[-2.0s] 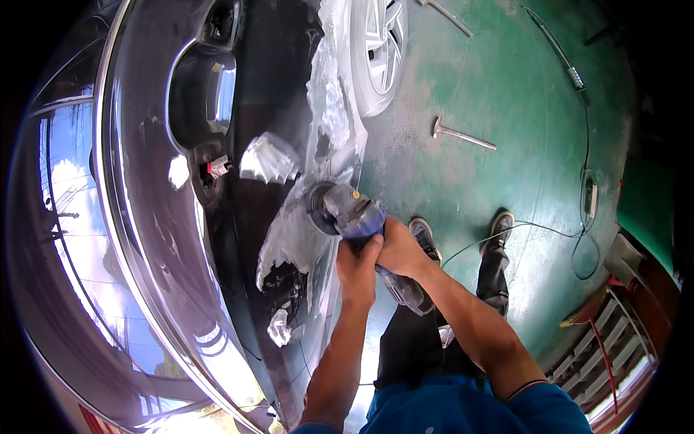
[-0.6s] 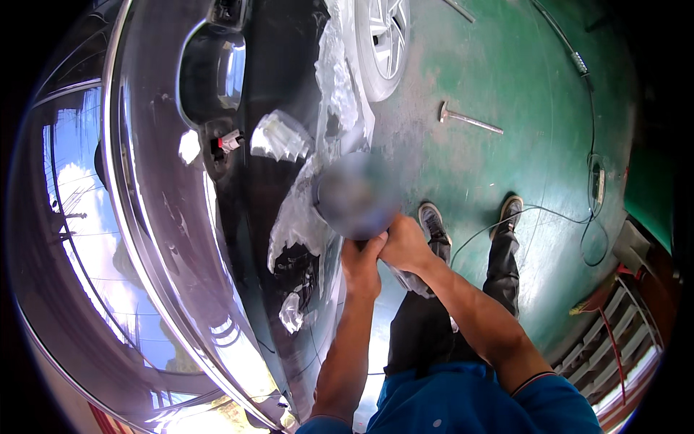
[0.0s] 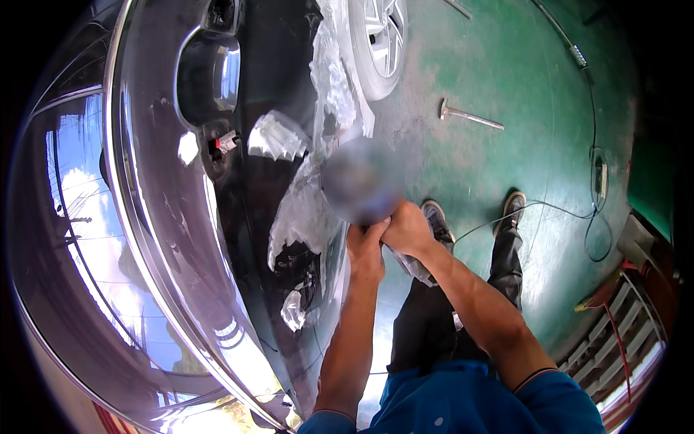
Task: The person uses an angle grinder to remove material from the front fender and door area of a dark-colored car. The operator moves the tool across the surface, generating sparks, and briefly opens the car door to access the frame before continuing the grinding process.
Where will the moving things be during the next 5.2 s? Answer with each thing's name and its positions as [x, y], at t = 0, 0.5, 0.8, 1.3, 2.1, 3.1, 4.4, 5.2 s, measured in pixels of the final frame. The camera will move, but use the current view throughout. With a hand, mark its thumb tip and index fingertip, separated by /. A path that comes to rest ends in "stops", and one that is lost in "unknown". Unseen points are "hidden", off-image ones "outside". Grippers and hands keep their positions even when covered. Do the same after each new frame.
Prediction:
blue angle grinder: [375, 207] [365, 214] [367, 213] [366, 211] [358, 222] [464, 224] [433, 239] [354, 230]
left hand: [384, 217]/[375, 201] [379, 231]/[365, 210] [380, 229]/[369, 208] [378, 225]/[368, 202] [371, 237]/[356, 228] [321, 149]/[315, 110] [321, 263]/[317, 226] [366, 243]/[361, 234]
right hand: [378, 221]/[384, 202] [367, 234]/[376, 210] [371, 232]/[383, 213] [371, 228]/[383, 208] [357, 241]/[361, 224] [458, 229]/[456, 223] [425, 256]/[431, 241] [359, 249]/[369, 237]

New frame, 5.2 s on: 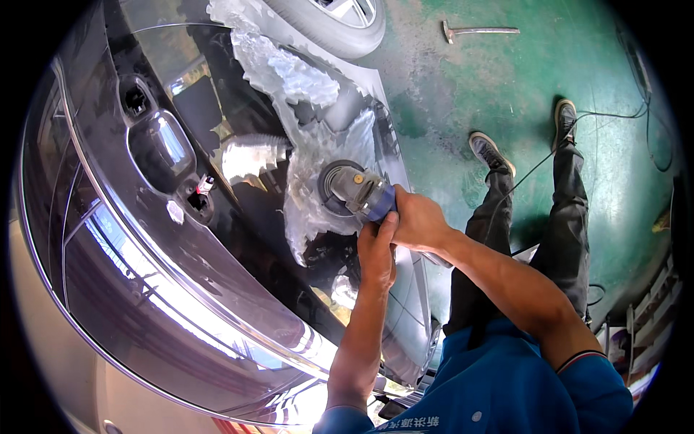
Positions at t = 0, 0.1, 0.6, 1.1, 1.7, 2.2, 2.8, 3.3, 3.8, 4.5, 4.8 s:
blue angle grinder: [380, 203] [385, 202] [386, 198] [374, 210] [446, 177] [502, 83] [356, 95] [337, 78] [330, 56] [332, 52] [339, 58]
left hand: [392, 214]/[391, 203] [395, 213]/[394, 204] [394, 202]/[395, 201] [383, 225]/[378, 208] [419, 206]/[406, 190] [282, 92]/[252, 60] [364, 104]/[376, 99] [335, 68]/[351, 75] [332, 61]/[351, 70] [334, 57]/[352, 55] [345, 65]/[366, 63]
right hand: [390, 222]/[400, 204] [391, 222]/[402, 204] [385, 214]/[391, 199] [384, 231]/[393, 209] [431, 208]/[445, 186] [483, 96]/[487, 91] [364, 125]/[380, 102] [331, 100]/[357, 91] [331, 81]/[356, 73] [337, 71]/[361, 63] [351, 79]/[372, 68]

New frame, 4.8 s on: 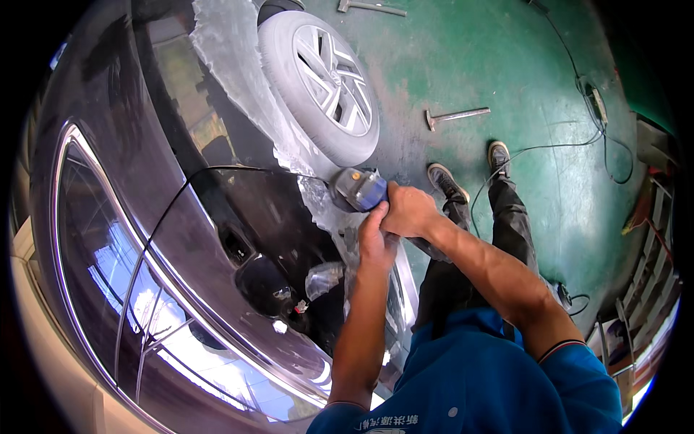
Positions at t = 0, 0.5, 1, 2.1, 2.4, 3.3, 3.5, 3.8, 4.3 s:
blue angle grinder: [373, 194] [380, 208] [371, 197] [361, 193] [395, 228] [502, 187] [520, 185] [518, 183] [528, 189]
left hand: [381, 204]/[391, 195] [386, 214]/[388, 213] [380, 207]/[382, 205] [364, 197]/[373, 197] [399, 233]/[404, 235] [344, 256]/[337, 218] [307, 208]/[286, 169] [286, 168]/[256, 138] [355, 237]/[348, 206]
right hand: [386, 216]/[395, 199] [381, 229]/[390, 216] [372, 224]/[384, 215] [362, 220]/[373, 210] [399, 248]/[405, 234] [497, 199]/[492, 190] [514, 194]/[509, 188] [512, 189]/[507, 183] [523, 193]/[517, 188]

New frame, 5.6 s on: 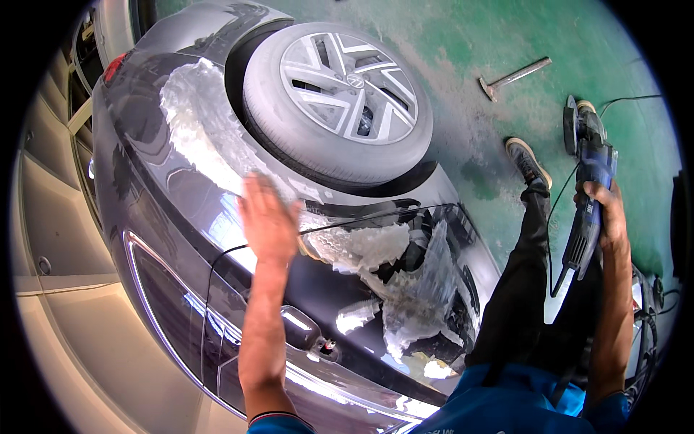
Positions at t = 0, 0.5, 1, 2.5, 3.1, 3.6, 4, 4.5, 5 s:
blue angle grinder: [594, 176] [600, 168] [567, 158] hidden outside outside outside [388, 166] [393, 274]
dark car rear door: [338, 371] [338, 371] [338, 371] [242, 419] outside outside outside stops
left hand: [302, 203]/[267, 178] [370, 255]/[342, 229] [386, 331]/[364, 318] [256, 334]/[255, 370] unknown
right hand: [591, 184]/[586, 174] [597, 182]/[589, 170] [564, 182]/[563, 170] outside outside outside outside [402, 230]/[405, 143] [407, 318]/[383, 265]

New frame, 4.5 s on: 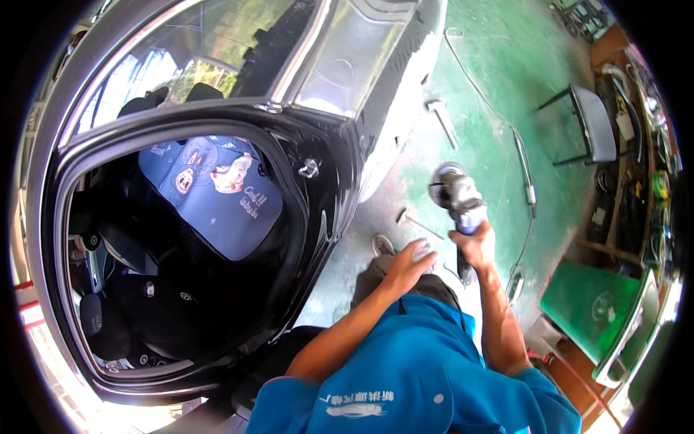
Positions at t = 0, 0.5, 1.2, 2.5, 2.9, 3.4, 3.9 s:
blue angle grinder: [467, 219] [394, 241] [369, 225] [368, 216] [365, 213] [361, 220] [362, 213]
left hand: [432, 253]/[424, 242] [390, 236]/[401, 240] [372, 219]/[383, 221] [374, 227]/[380, 210] [364, 207]/[381, 209] [366, 223]/[376, 213] [360, 210]/[375, 208]
right hand: [455, 232]/[468, 219] [388, 266]/[406, 234] [366, 253]/[387, 216] [365, 244]/[383, 209] [363, 240]/[382, 207] [358, 246]/[377, 217] [355, 240]/[375, 214]

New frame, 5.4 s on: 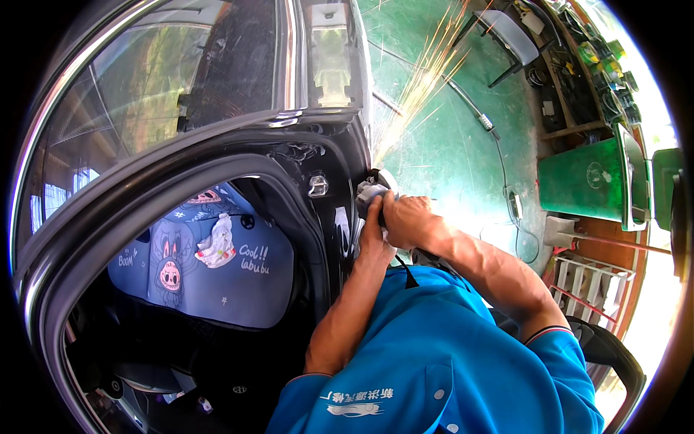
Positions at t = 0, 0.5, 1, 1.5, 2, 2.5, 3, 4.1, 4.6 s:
blue angle grinder: [378, 203] [379, 201] [386, 211] [379, 207] [376, 205] [375, 202] [388, 221] [376, 209] [374, 207]
left hand: [372, 200]/[390, 191] [376, 198]/[387, 191] [388, 213]/[391, 203] [387, 216]/[386, 201] [370, 205]/[387, 196] [368, 200]/[389, 193] [397, 235]/[389, 215] [374, 213]/[386, 203] [366, 205]/[384, 201]
right hand: [399, 229]/[398, 201] [397, 228]/[398, 201] [401, 238]/[405, 206] [393, 234]/[397, 200] [394, 230]/[395, 197] [392, 228]/[395, 198] [397, 256]/[405, 212] [392, 239]/[393, 201] [390, 241]/[390, 200]

